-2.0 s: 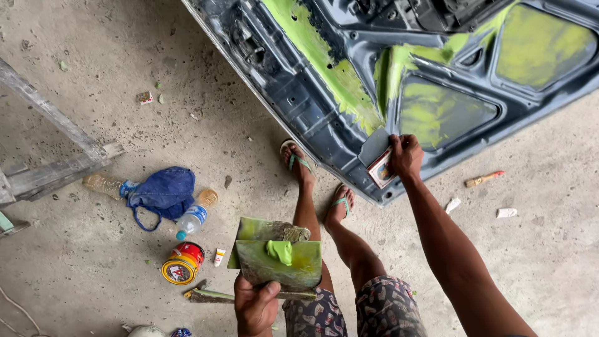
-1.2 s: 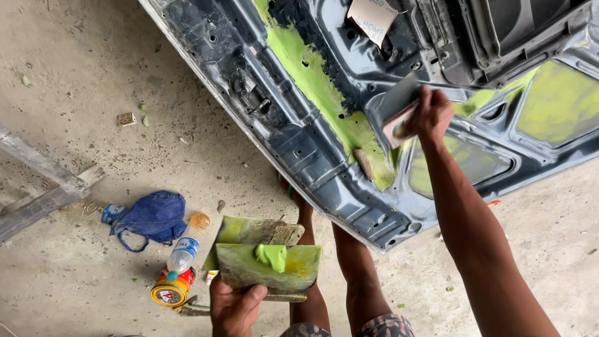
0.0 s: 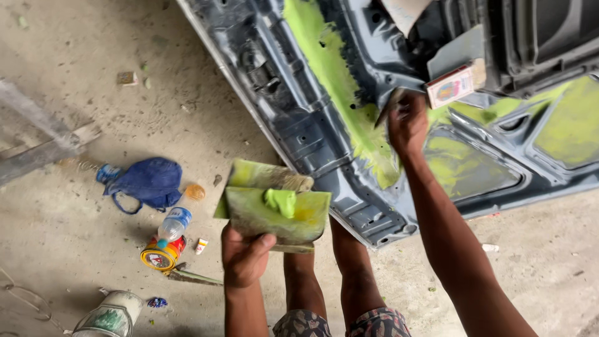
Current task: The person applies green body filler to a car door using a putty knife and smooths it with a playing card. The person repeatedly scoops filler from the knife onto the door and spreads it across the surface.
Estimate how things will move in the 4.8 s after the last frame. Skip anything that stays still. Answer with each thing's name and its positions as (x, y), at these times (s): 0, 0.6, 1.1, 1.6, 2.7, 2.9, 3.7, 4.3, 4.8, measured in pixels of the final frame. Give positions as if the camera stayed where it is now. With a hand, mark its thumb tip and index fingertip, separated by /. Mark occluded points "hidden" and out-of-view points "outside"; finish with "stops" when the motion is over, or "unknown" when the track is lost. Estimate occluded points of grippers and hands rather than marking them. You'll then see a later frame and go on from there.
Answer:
wide putty knife with a blob of green filler: (277, 216) (306, 231) (266, 189) (232, 186) (291, 193) (288, 190) (289, 188) (291, 187) (283, 186)
putty knife with a crusty brown handle: (265, 178) (350, 176) (318, 182) (353, 165) (345, 34) (344, 34) (335, 37) stops
rusty bent metal rod: (387, 109) (391, 67) stops
left hand: (271, 242)/(262, 203) (287, 255)/(298, 235) (262, 217)/(258, 187) (235, 219)/(226, 202) (290, 209)/(284, 195) (286, 204)/(281, 187) (286, 204)/(281, 189) (286, 203)/(284, 189) (278, 201)/(272, 181)
right hand: (396, 114)/(402, 104) (390, 193)/(366, 186) (331, 240)/(309, 201) (378, 201)/(355, 169) (363, 43)/(338, 47) (363, 41)/(340, 46) (349, 45)/(334, 50) (351, 45)/(336, 50) (342, 41)/(328, 43)

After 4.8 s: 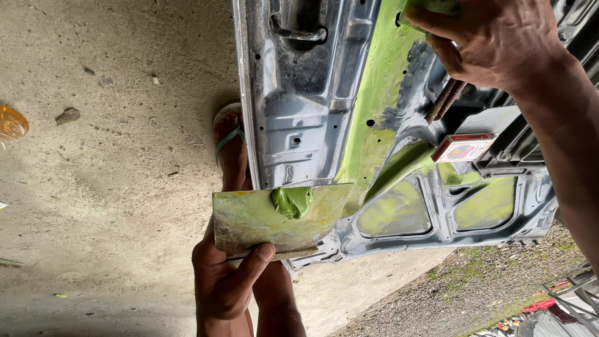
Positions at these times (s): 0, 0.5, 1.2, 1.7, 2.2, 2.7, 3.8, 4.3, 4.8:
wide putty knife with a blob of green filler: (278, 221) (279, 221) (283, 222) (281, 226) (276, 227) (280, 228) (276, 205) (280, 204) (293, 208)
putty knife with a crusty brown handle: (431, 11) (434, 16) (428, 26) (432, 29) (452, 44) (450, 38) (452, 63) (446, 51) (428, 77)
left hand: (267, 250)/(254, 200) (268, 252)/(258, 206) (271, 253)/(264, 219) (271, 256)/(262, 219) (268, 258)/(259, 214) (271, 259)/(261, 216) (273, 242)/(264, 216) (274, 236)/(257, 191) (284, 237)/(271, 188)
right hand: (434, 29)/(417, 20) (449, 38)/(430, 31) (428, 60)/(409, 45) (434, 63)/(417, 47) (432, 84)/(422, 69) (429, 82)/(416, 69) (424, 106)/(418, 87) (437, 88)/(416, 77) (401, 111)/(391, 105)

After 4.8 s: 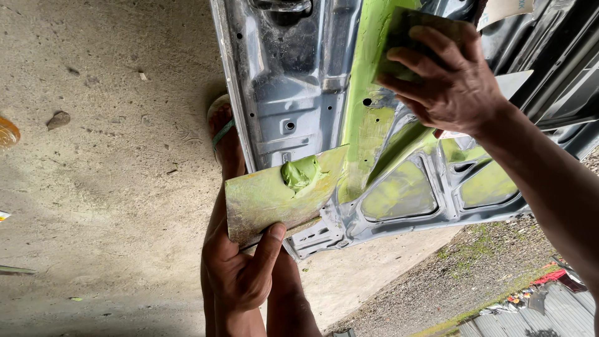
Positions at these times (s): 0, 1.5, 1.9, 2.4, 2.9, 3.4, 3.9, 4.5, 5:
wide putty knife with a blob of green filler: (283, 198) (266, 198) (265, 196) (289, 194) (268, 188) (269, 186) (267, 183) (274, 185) (269, 187)
putty knife with a crusty brown handle: (419, 49) (441, 51) (441, 77) (364, 166) (430, 27) (439, 2) outside (446, 6) (434, 46)
left hand: (275, 228)/(258, 178) (261, 233)/(253, 213) (260, 232)/(251, 199) (292, 226)/(293, 211) (267, 227)/(255, 205) (265, 222)/(253, 195) (266, 220)/(254, 196) (269, 220)/(254, 190) (268, 223)/(256, 199)
right hand: (393, 87)/(382, 83) (423, 97)/(405, 83) (417, 119)/(415, 100) (330, 212)/(326, 199) (405, 68)/(389, 66) (432, 44)/(406, 36) (428, 16)/(406, 3) (438, 42)/(424, 32) (406, 86)/(394, 78)

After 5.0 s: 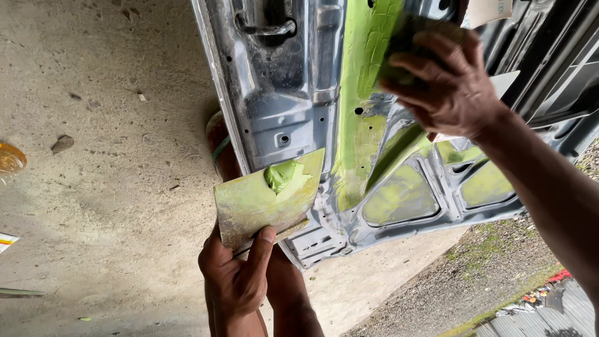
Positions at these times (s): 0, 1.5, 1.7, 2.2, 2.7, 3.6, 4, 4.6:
wide putty knife with a blob of green filler: (268, 199) (411, 282) (396, 265) (464, 281) (394, 253) (332, 279) (255, 191) (274, 158)
putty knife with a crusty brown handle: (421, 54) outside outside outside hidden outside (329, 163) (395, 154)
red and white playing card box: (446, 137) (446, 137) (446, 137) (446, 137) (446, 137) (446, 137) (446, 137) (459, 118)
left hand: (268, 235)/(255, 211) (345, 261)/(333, 221) (337, 259)/(325, 226) (391, 273)/(384, 228) (356, 257)/(358, 229) (282, 275)/(285, 242) (234, 208)/(228, 190) (250, 175)/(219, 148)
right hand: (397, 93)/(384, 87) (470, 225)/(441, 203) (469, 224)/(466, 209) (443, 192)/(444, 193) (529, 313)/(495, 284) (405, 207)/(379, 200) (298, 164)/(302, 157) (456, 127)/(451, 150)

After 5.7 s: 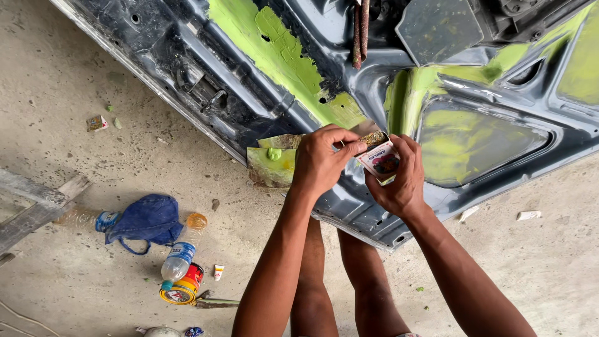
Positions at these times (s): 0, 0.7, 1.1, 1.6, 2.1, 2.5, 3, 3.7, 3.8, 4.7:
red and white playing card box: (380, 157) (391, 114) (443, 47) stops
playing card, nine of hearts: (370, 139) (369, 134) (335, 134) (337, 161) (346, 158) (345, 161) (343, 166) (352, 165) (352, 171) (345, 189)
left hand: (367, 148)/(362, 148) (355, 146)/(365, 138) (317, 149)/(316, 142) (332, 168)/(328, 168) (341, 173)/(342, 179) (335, 173)/(336, 183) (331, 174)/(332, 182) (341, 182)/(344, 191) (336, 186)/(341, 193) (327, 188)/(333, 192)
right hand: (370, 173)/(395, 140) (369, 135)/(404, 112) (405, 101)/(422, 70) (354, 183)/(353, 180) (358, 156)/(362, 161) (357, 160)/(362, 167) (358, 164)/(354, 173) (367, 171)/(372, 181) (370, 184)/(373, 191) (359, 180)/(362, 179)

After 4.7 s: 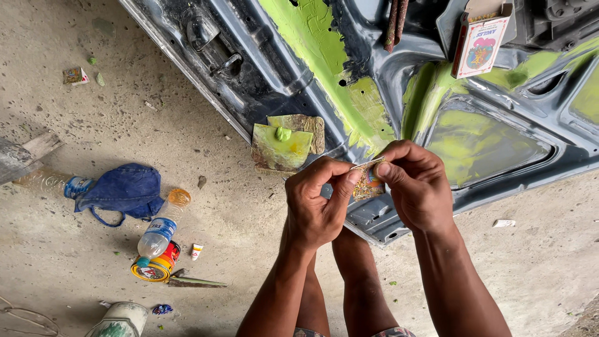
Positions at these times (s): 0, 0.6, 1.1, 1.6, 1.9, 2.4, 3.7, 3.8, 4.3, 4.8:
playing card, nine of hearts: (368, 178) (347, 173) (304, 22) outside outside outside (320, 17) (323, 18) (323, 28) (328, 43)
left hand: (355, 175)/(360, 179) (330, 176)/(335, 175) (347, 222)/(343, 206) (364, 221)/(363, 208) (363, 217)/(363, 205) (366, 217)/(365, 205) (366, 218)/(366, 208) stops
right hand: (379, 171)/(382, 169) (354, 180)/(358, 156) (307, 24)/(283, 25) (314, 1)/outside outside (321, 7)/(295, 1) (326, 20)/(297, 16) (326, 21)/(299, 16) (326, 37)/(305, 30) (328, 52)/(313, 45)

